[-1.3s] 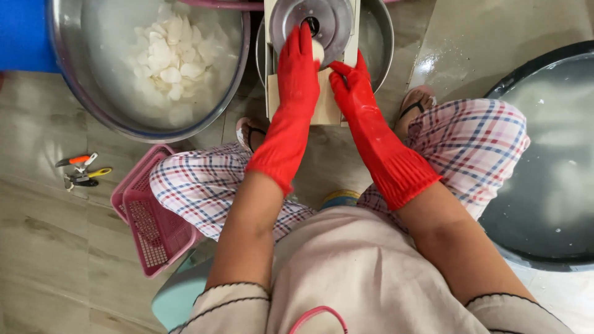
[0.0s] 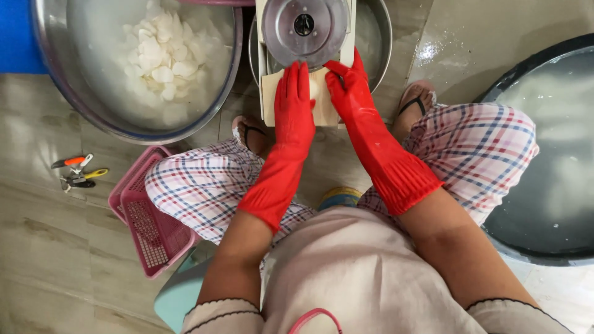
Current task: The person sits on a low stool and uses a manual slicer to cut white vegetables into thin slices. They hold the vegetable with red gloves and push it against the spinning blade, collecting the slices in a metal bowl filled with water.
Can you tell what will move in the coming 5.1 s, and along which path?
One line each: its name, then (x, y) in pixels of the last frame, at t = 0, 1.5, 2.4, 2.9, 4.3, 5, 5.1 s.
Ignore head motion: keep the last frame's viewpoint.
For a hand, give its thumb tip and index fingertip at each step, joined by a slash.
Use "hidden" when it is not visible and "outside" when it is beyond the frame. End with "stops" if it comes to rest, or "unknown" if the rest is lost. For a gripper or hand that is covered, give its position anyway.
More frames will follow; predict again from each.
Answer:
short white vegetable chunk: (306, 87) (303, 50) (307, 80) hidden hidden (324, 44) (322, 49)
left hand: (312, 104)/(305, 65) (301, 61)/(294, 25) (299, 43)/(298, 17) (295, 33)/(294, 10) (300, 66)/(301, 40) (307, 3)/outside (305, 8)/outside

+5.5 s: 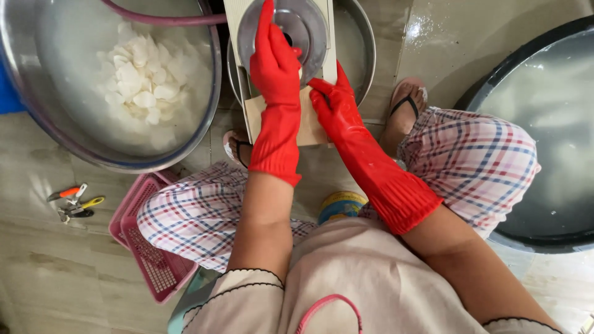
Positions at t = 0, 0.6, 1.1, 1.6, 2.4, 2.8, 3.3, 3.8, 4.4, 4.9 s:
short white vegetable chunk: (299, 71) (301, 68) (301, 71) (299, 75) (286, 62) (291, 97) (293, 101) (288, 68) (288, 54) (291, 56)
left hand: (276, 34)/(272, 9) (279, 28)/(275, 1) (279, 30)/(275, 5) (277, 35)/(273, 9) (278, 69)/(288, 46) (291, 109)/(284, 79) (296, 114)/(284, 84) (286, 81)/(276, 48) (284, 65)/(276, 30) (286, 66)/(279, 30)

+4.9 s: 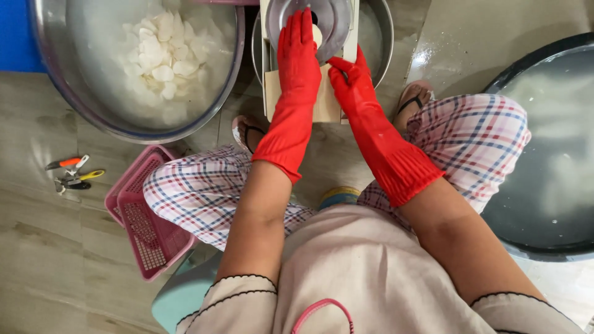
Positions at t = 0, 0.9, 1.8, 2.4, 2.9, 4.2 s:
short white vegetable chunk: (315, 36) (313, 73) (311, 81) (311, 86) (311, 88) (318, 43)
left hand: (308, 46)/(307, 9) (314, 87)/(308, 52) (312, 94)/(309, 59) (308, 99)/(307, 65) (309, 101)/(309, 66) (314, 52)/(313, 16)

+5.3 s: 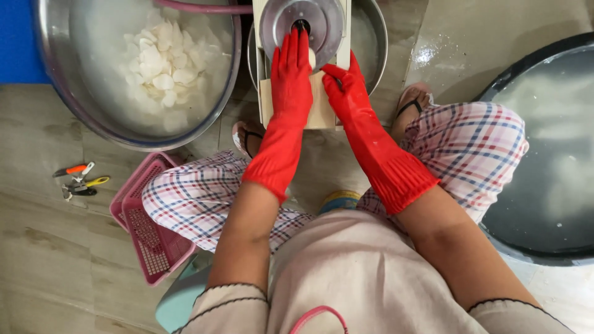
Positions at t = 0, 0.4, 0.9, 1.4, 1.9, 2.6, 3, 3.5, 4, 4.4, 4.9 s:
left hand: (304, 69)/(302, 32) (315, 72)/(310, 41) (305, 78)/(309, 44) (303, 63)/(298, 33) (323, 62)/(307, 26) (307, 39)/(294, 14) (304, 17)/outside (308, 21)/outside (313, 23)/outside (313, 46)/(295, 20) (313, 68)/(293, 40)

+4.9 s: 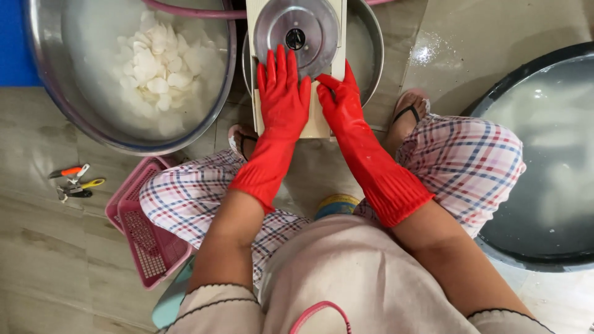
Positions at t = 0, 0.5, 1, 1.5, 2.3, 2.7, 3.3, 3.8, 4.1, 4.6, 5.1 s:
left hand: (310, 79)/(290, 52) (313, 86)/(295, 57) (290, 25)/(281, 3) (310, 96)/(295, 67) (319, 43)/(300, 13) (303, 96)/(309, 79) (285, 68)/(269, 50) (316, 90)/(297, 61) (303, 32)/(283, 2) (312, 53)/(298, 24) (303, 33)/(285, 4)

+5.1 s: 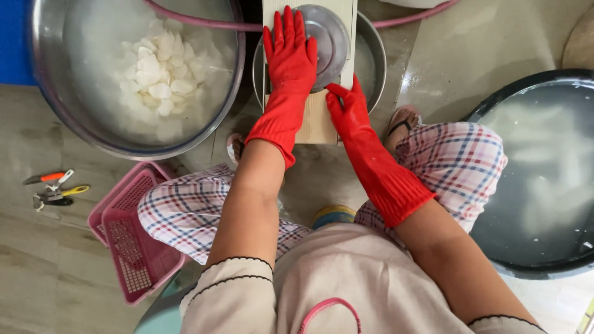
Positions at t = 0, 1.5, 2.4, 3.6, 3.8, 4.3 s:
long peeled white vegetable piece: hidden hidden hidden (460, 165) (443, 154) (492, 135)
left hand: (312, 40)/(297, 12) (320, 138)/(325, 109) (335, 72)/(331, 52) (324, 81)/(314, 58) stops
right hand: (330, 98)/(326, 87) (333, 88)/(328, 76) (531, 57)/(532, 59) (469, 155)/(455, 170) (438, 168)/(437, 169) (497, 141)/(485, 136)

